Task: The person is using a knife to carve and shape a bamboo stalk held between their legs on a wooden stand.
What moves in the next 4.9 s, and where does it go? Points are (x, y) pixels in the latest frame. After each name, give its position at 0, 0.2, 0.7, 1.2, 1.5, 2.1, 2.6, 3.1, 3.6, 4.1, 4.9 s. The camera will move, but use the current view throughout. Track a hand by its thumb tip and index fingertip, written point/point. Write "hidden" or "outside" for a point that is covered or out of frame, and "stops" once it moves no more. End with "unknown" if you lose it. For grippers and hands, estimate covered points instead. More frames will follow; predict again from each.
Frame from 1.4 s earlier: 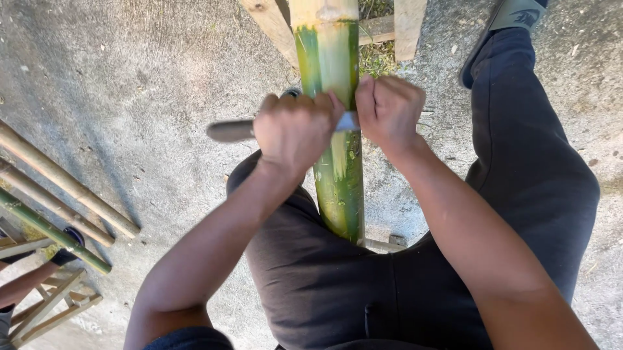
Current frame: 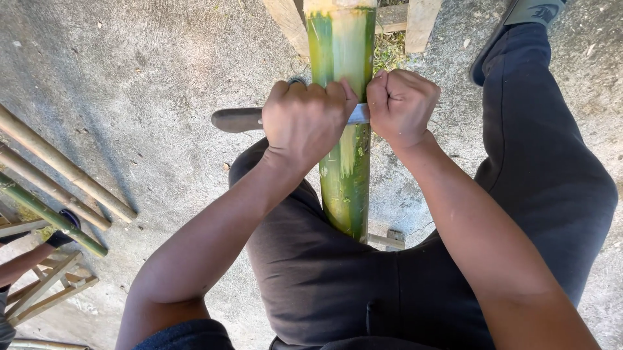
long knife with dark handle: (323, 116) (324, 106) (327, 158) (316, 128) (319, 151) (315, 158) (316, 150) (318, 138) (321, 145) (328, 156) (342, 190)
left hand: (345, 79)/(324, 113) (344, 74)/(324, 109) (344, 119)/(324, 149) (333, 98)/(316, 130) (335, 126)/(317, 156) (326, 130)/(310, 157) (328, 121)/(313, 150) (331, 119)/(315, 144) (334, 126)/(317, 151) (338, 130)/(322, 154) (357, 172)/(333, 194)
right hand: (383, 70)/(386, 101) (384, 63)/(385, 92) (378, 111)/(382, 136) (369, 85)/(378, 111) (368, 113)/(372, 137) (364, 114)/(369, 139) (367, 112)/(371, 138) (367, 105)/(374, 132) (369, 115)/(373, 138) (374, 114)/(378, 141) (381, 152)/(390, 173)

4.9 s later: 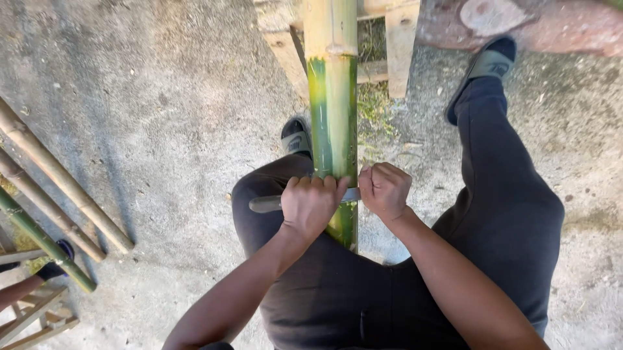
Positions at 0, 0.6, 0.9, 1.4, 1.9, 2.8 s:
long knife with dark handle: (333, 196) (427, 112) (474, 107) (475, 95) (498, 83) (483, 97)
left hand: (346, 179)/(325, 198) (421, 140)/(414, 151) (444, 139)/(434, 124) (415, 203)/(391, 201) (454, 190)/(430, 182) (340, 86)/(308, 78)
right hand: (367, 165)/(375, 184) (411, 196)/(410, 170) (442, 144)/(433, 147) (444, 114)/(448, 127) (455, 104)/(456, 123) (458, 103)/(453, 126)

